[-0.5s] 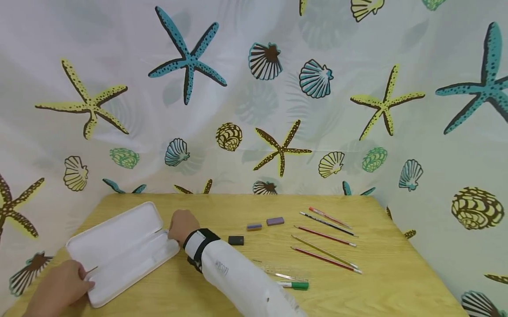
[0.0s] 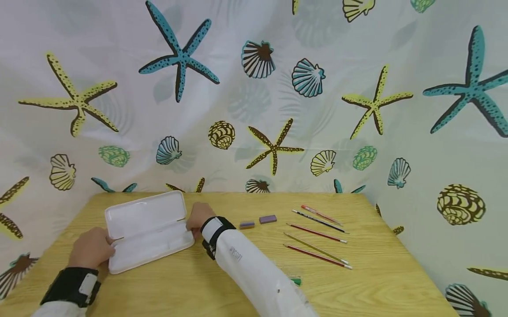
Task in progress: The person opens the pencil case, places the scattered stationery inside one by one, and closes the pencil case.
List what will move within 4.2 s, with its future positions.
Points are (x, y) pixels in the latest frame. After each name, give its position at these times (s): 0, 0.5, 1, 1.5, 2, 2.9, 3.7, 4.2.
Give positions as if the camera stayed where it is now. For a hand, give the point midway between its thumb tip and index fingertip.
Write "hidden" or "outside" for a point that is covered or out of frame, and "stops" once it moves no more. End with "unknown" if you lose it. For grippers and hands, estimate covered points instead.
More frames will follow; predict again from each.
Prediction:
white pencil case: (148, 232) (176, 218) (180, 217) (181, 219) (179, 225) (175, 230) stops
green-capped white marker: (296, 281) (296, 281) (296, 281) (296, 281) (296, 281) (296, 281) (296, 281) (260, 275)
left hand: (118, 246) (147, 226) (152, 226) (153, 226) (150, 231) (149, 239) stops
right hand: (196, 224) (217, 218) (220, 220) (220, 225) (219, 230) (230, 229) (267, 274) (268, 279)

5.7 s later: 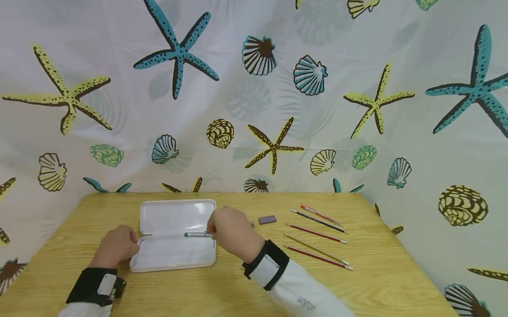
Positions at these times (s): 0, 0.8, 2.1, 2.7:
green-capped white marker: (205, 234) (170, 239) (171, 250) (181, 248)
right hand: (216, 231) (184, 231) (185, 237) (191, 239)

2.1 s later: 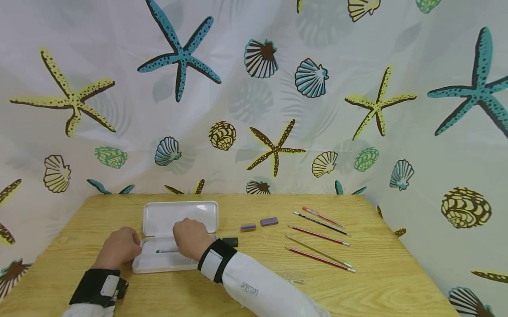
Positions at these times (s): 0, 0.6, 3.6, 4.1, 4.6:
clear plastic ruler: (291, 276) (291, 276) (259, 268) stops
right hand: (187, 238) (193, 240) (269, 265) stops

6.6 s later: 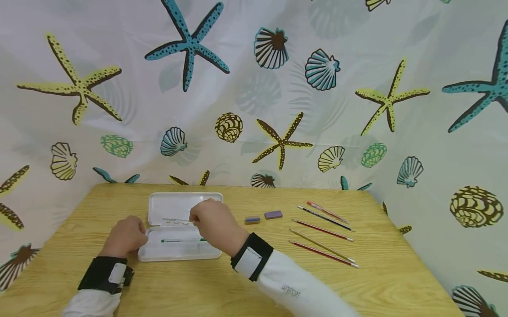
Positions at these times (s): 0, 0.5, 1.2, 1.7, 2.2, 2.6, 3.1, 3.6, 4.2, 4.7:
clear plastic ruler: (183, 223) (168, 227) (167, 235) (168, 236) (184, 236) stops
right hand: (198, 220) (185, 221) (183, 225) (183, 226) (185, 222) (196, 219) (223, 216) (257, 216) (290, 220) (308, 229)

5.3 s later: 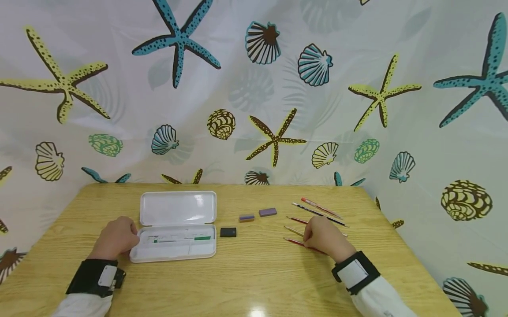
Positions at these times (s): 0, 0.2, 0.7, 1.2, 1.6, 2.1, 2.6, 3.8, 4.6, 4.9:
red pencil: (310, 248) (309, 248) (305, 247) (302, 244) (292, 233) (258, 224) (219, 218) (164, 227) (157, 234) (157, 237)
right hand: (304, 239) (304, 241) (306, 243) (304, 240) (295, 230) (267, 218) (232, 212) (178, 219) (171, 222) (170, 223)

